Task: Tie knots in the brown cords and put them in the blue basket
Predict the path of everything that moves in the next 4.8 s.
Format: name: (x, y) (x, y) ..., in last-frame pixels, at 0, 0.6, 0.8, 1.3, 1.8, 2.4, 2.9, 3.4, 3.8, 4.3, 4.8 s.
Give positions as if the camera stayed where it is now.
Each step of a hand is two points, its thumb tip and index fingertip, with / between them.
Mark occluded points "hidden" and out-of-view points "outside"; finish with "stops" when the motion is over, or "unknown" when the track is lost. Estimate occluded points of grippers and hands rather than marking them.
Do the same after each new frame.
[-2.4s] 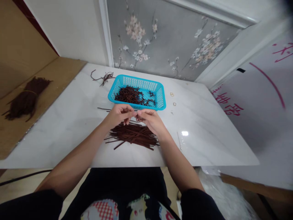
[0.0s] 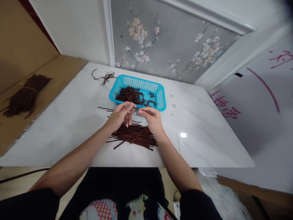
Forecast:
brown cord: (136, 111) (139, 109) (138, 111) (138, 117) (138, 115) (134, 110) hidden hidden hidden hidden hidden
brown cord: hidden hidden hidden hidden hidden hidden (135, 119) (135, 111) (135, 106) (139, 112) (138, 109)
left hand: (134, 104)/(135, 108) (138, 111)/(136, 112) (136, 112)/(134, 114) (138, 116)/(136, 116) (138, 116)/(137, 117) (133, 107)/(133, 107) (132, 118)/(133, 118) (130, 108)/(129, 113) (127, 102)/(128, 104) (134, 107)/(133, 109) (135, 111)/(136, 109)
right hand: (139, 112)/(140, 110) (143, 106)/(140, 109) (145, 106)/(139, 109) (138, 113)/(139, 114) (138, 114)/(139, 116) (136, 113)/(136, 114) (135, 120)/(135, 121) (140, 113)/(138, 112) (144, 109)/(143, 113) (145, 108)/(143, 112) (139, 112)/(140, 109)

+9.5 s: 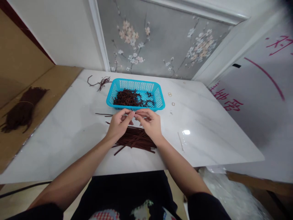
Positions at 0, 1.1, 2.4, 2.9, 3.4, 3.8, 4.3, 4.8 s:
left hand: (134, 112)/(133, 116) (137, 115)/(135, 115) (135, 113)/(129, 118) (134, 112)/(131, 116) (132, 110)/(130, 113) (134, 113)/(134, 115) (135, 115)/(135, 116) (137, 118)/(136, 120)
right hand: (135, 115)/(136, 112) (139, 111)/(137, 113) (135, 116)/(135, 117) (136, 113)/(136, 115) (137, 112)/(137, 115) (135, 113)/(133, 112) (137, 112)/(136, 114) (137, 114)/(141, 117)

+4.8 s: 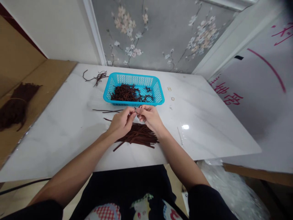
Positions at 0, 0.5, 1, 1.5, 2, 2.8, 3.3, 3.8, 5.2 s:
left hand: (136, 114)/(135, 115) (136, 115)/(135, 117) (131, 108)/(130, 112) (133, 110)/(132, 112) (134, 108)/(133, 112) (136, 116)/(134, 113) (132, 116)/(135, 115) (133, 109)/(132, 111) (137, 112)/(136, 111)
right hand: (135, 109)/(139, 113) (137, 110)/(139, 112) (133, 114)/(135, 114) (132, 115)/(131, 111) (135, 112)/(136, 98) (135, 113)/(135, 99) (135, 111)/(136, 101) (136, 109)/(139, 99) (136, 108)/(143, 98)

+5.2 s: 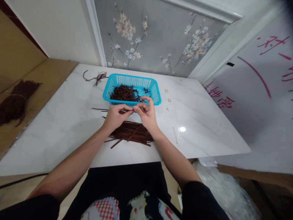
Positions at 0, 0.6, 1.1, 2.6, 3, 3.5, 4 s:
brown cord: hidden (134, 122) (131, 114) (133, 110) (132, 110) (132, 110) (134, 111)
left hand: (135, 111)/(134, 110) (117, 92)/(109, 83) (130, 114)/(131, 114) (129, 114)/(131, 113) (130, 113)/(127, 113) (129, 111)/(125, 109) (129, 117)/(134, 110)
right hand: (134, 107)/(141, 99) (132, 124)/(133, 125) (131, 113)/(132, 115) (137, 108)/(136, 109) (133, 110)/(134, 107) (133, 111)/(137, 110) (130, 114)/(132, 112)

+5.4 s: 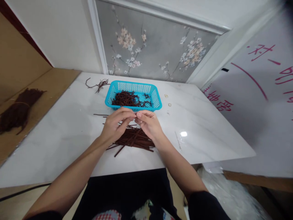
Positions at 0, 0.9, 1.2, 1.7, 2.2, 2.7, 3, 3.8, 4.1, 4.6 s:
left hand: (132, 118)/(136, 118) (136, 113)/(134, 119) (135, 113)/(135, 119) (134, 116)/(132, 117) (134, 116)/(134, 115) (132, 116)/(134, 116) (131, 116)/(131, 117) (130, 116)/(129, 116) (130, 118)/(131, 118) (132, 116)/(133, 116)

